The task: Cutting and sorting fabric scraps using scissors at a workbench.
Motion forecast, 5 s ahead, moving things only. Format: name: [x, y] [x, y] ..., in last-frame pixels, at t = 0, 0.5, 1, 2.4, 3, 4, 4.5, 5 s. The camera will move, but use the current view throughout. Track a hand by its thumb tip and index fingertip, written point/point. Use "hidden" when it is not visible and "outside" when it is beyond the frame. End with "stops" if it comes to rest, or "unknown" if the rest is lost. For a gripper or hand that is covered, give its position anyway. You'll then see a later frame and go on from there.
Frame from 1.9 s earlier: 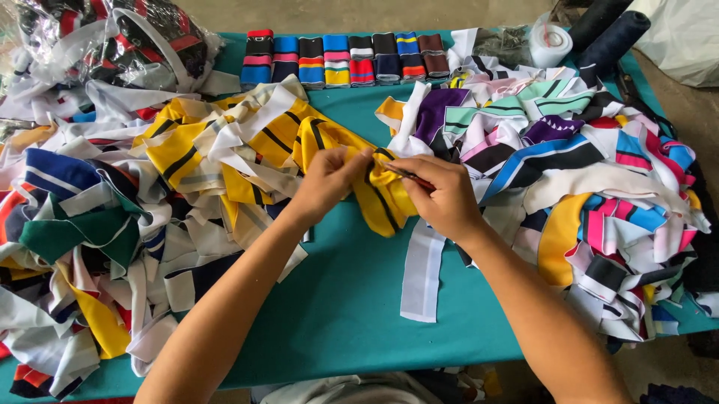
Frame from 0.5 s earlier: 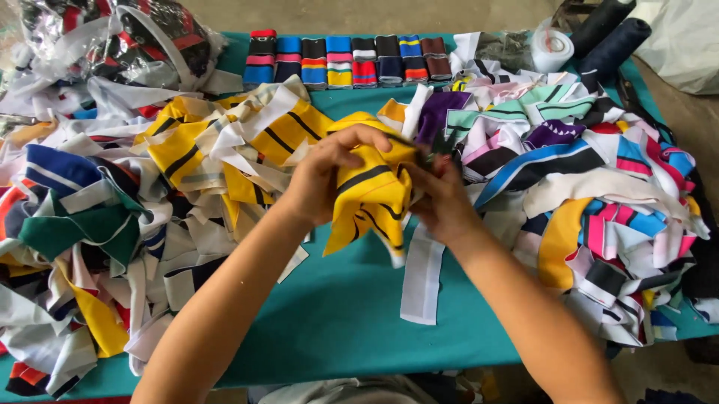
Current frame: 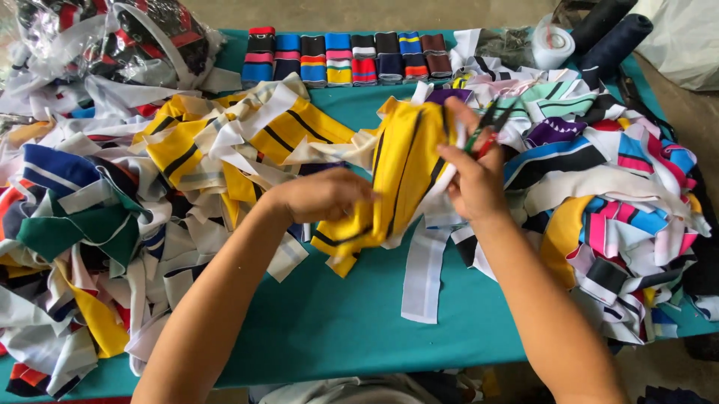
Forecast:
yellow fabric with black stripes: [395, 177] [361, 172] [369, 174] [376, 161] [379, 171] [377, 163] [379, 154] [389, 168]
red-handled thread snips: [485, 130] [413, 157] [428, 157] [425, 160] [423, 165] [422, 169] [427, 164] [431, 159]
left hand: [369, 195]/[386, 196] [333, 118]/[364, 130] [354, 134]/[361, 144] [363, 155]/[367, 106] [382, 169]/[389, 124] [374, 155]/[372, 125] [375, 147]/[365, 111] [389, 168]/[394, 151]
right hand: [447, 135]/[469, 100] [390, 186]/[391, 138] [402, 168]/[423, 127] [387, 181]/[392, 160] [403, 169]/[394, 165] [439, 150]/[401, 173] [399, 162]/[402, 173] [409, 172]/[407, 174]

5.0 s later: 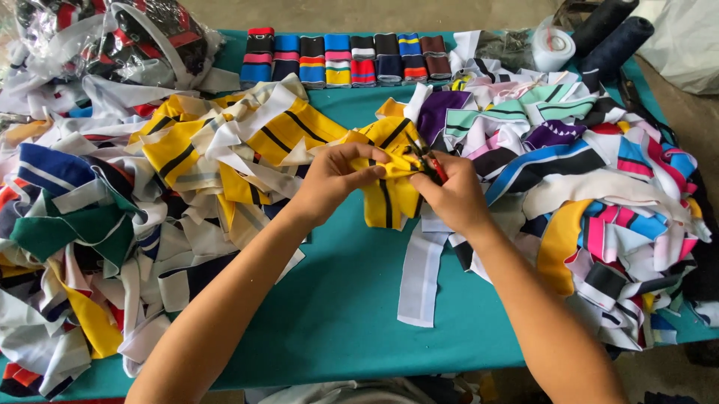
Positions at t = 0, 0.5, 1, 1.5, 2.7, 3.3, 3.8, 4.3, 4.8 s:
yellow fabric with black stripes: [385, 171] [381, 160] [376, 158] [376, 158] [378, 160] [379, 164] stops
red-handled thread snips: [428, 162] [423, 180] [406, 182] [399, 185] [399, 180] [399, 182] [401, 179] [402, 178] [403, 173]
left hand: [385, 171]/[391, 153] [363, 147]/[364, 124] [369, 153]/[361, 114] [378, 162]/[366, 114] [384, 166]/[371, 115] [388, 171]/[376, 113] [394, 182]/[386, 122] [395, 181]/[385, 121] [398, 187]/[391, 122]
right hand: [405, 175]/[403, 177] [428, 147]/[411, 180] [414, 164]/[401, 189] [407, 168]/[383, 191] [407, 170]/[390, 195] [408, 171]/[390, 194] [411, 170]/[394, 194] stops

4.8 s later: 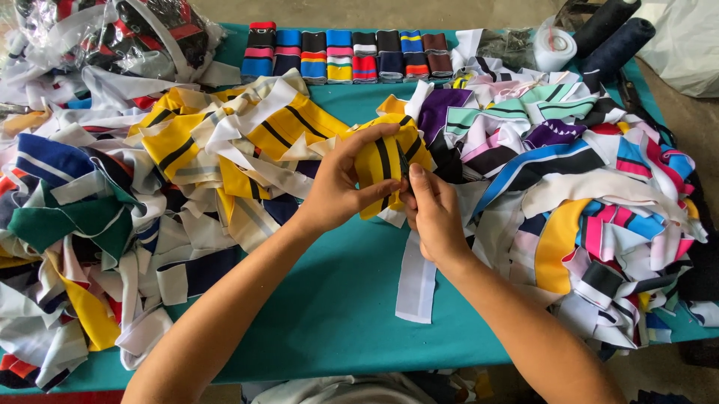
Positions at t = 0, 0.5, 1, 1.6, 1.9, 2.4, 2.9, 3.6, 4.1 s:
red-handled thread snips: [404, 171] [408, 171] [407, 168] [411, 170] [411, 171] [411, 172] [411, 172] [412, 170] [447, 163]
left hand: [400, 184]/[393, 119] [402, 195]/[398, 123] [398, 195]/[392, 114] [404, 205]/[399, 118] [402, 205]/[398, 117] [400, 206]/[398, 118] [400, 210]/[403, 123] [398, 214]/[399, 118] [388, 192]/[380, 98]
right hand: [415, 165]/[401, 191] [416, 160]/[406, 198] [417, 163]/[399, 190] [418, 159]/[408, 198] [419, 161]/[410, 195] [420, 162]/[405, 191] [420, 161]/[406, 190] [420, 159]/[402, 187] [434, 154]/[428, 162]

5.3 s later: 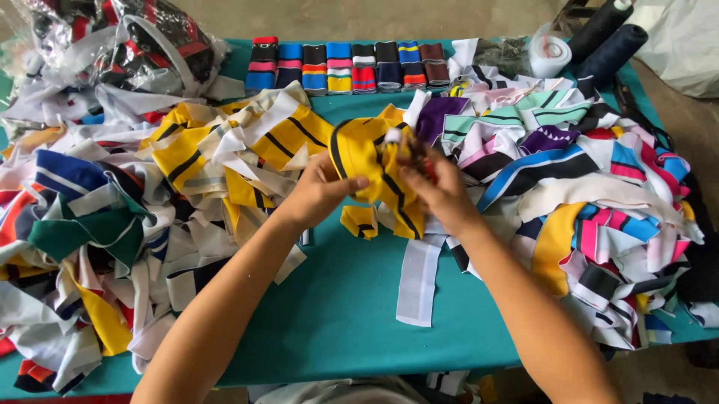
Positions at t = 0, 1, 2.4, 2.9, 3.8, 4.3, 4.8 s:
red-handled thread snips: [424, 166] [444, 148] [451, 142] [454, 142] [391, 184] stops
left hand: [379, 182]/[381, 169] [371, 157]/[374, 167] [363, 172]/[371, 145] [364, 176]/[366, 139] [369, 172]/[355, 125] [376, 178]/[365, 129] [379, 177]/[367, 129]
right hand: [403, 169]/[400, 150] [420, 155]/[438, 176] [429, 145]/[435, 156] [435, 139]/[442, 139] [397, 170]/[394, 209] [393, 166]/[394, 206] [397, 169]/[397, 204]

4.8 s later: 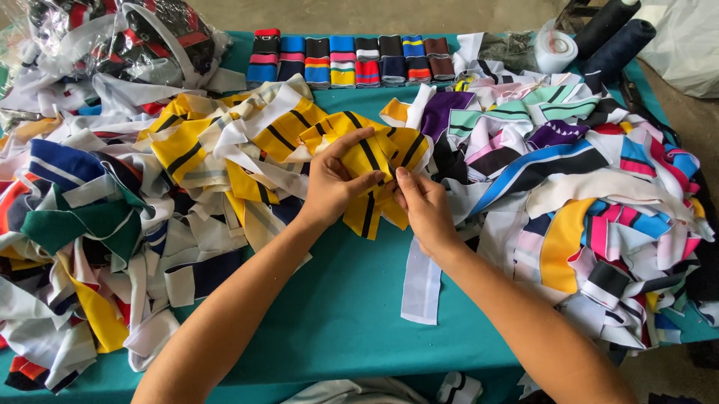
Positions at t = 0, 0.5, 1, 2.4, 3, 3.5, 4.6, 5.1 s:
left hand: [382, 173]/[370, 124] [386, 179]/[374, 127] [387, 182]/[375, 129] [391, 188]/[380, 130] [393, 195]/[383, 131] [396, 202]/[384, 128] [399, 209]/[382, 123] [398, 213]/[380, 123]

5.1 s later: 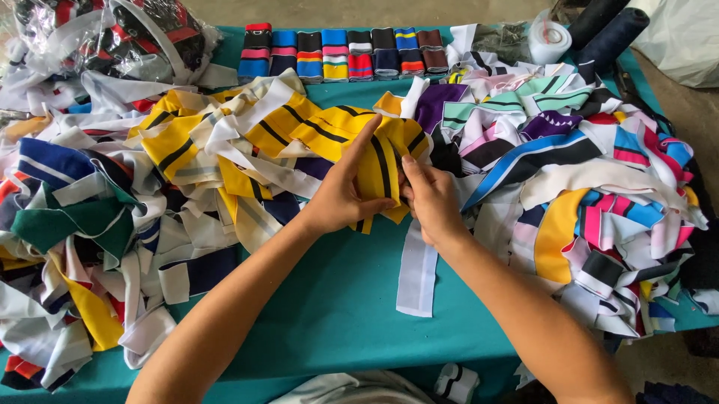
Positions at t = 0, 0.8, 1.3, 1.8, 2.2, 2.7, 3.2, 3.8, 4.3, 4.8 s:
yellow fabric with black stripes: [371, 159] [372, 159] [372, 159] [370, 161] [363, 168] [370, 165] [358, 169] [363, 170] [370, 178] [362, 181]
red-handled thread snips: [401, 168] [403, 167] [405, 165] [425, 163] [423, 148] [447, 137] [436, 159] [417, 152] [423, 157] [418, 166]
left hand: [394, 205]/[374, 115] [391, 217]/[382, 122] [389, 219]/[384, 120] [388, 204]/[369, 107] [369, 161]/[380, 129] [350, 131]/[363, 160] [372, 155]/[378, 157] [369, 181]/[361, 189] [371, 159]/[361, 193] [377, 164]/[365, 189]
right hand: [406, 154]/[401, 186] [406, 151]/[404, 187] [409, 153]/[398, 181] [432, 138]/[413, 166] [387, 161]/[395, 151] [416, 146]/[417, 144] [407, 165]/[408, 168] [395, 150]/[408, 175] [394, 165]/[407, 170] [380, 180]/[402, 178]

